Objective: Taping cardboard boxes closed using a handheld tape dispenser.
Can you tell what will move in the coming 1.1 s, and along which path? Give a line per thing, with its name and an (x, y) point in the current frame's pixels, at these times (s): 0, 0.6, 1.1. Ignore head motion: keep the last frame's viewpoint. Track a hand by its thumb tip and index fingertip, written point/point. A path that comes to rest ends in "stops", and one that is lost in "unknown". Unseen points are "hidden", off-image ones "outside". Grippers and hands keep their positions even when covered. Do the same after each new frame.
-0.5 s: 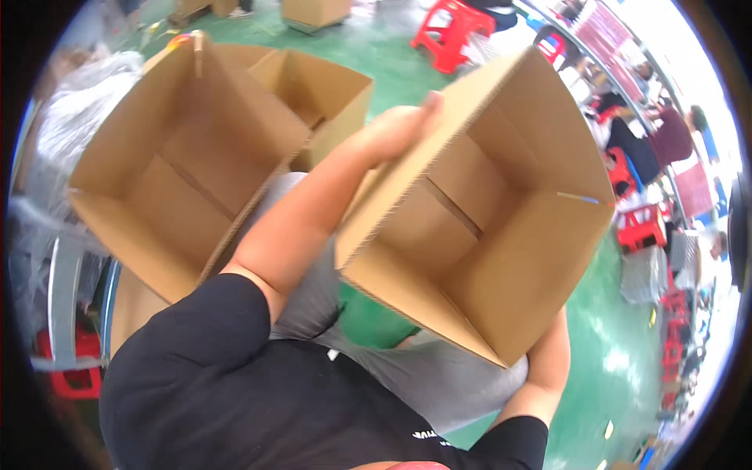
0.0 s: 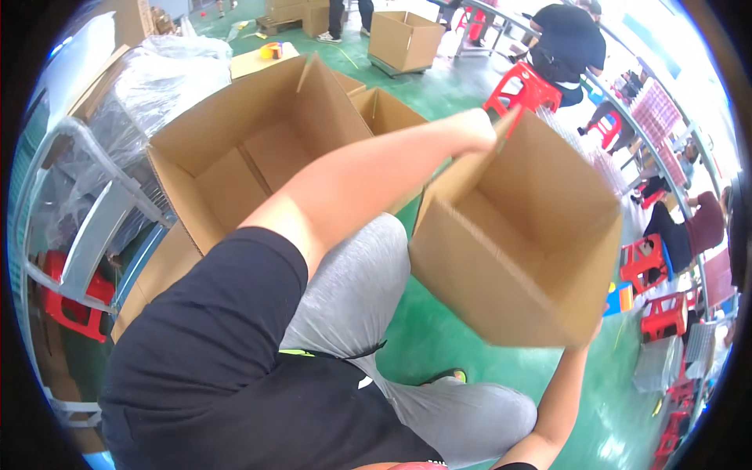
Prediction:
open brown cardboard box: (517, 229) (413, 85) (398, 82)
blue and orange tape dispenser: (618, 298) (600, 304) (589, 299)
left hand: (476, 145)/(474, 142) (371, 50)/(371, 54) (144, 68)/(146, 66)
right hand: (606, 300)/(594, 288) (604, 305)/(594, 304) (595, 302)/(585, 301)

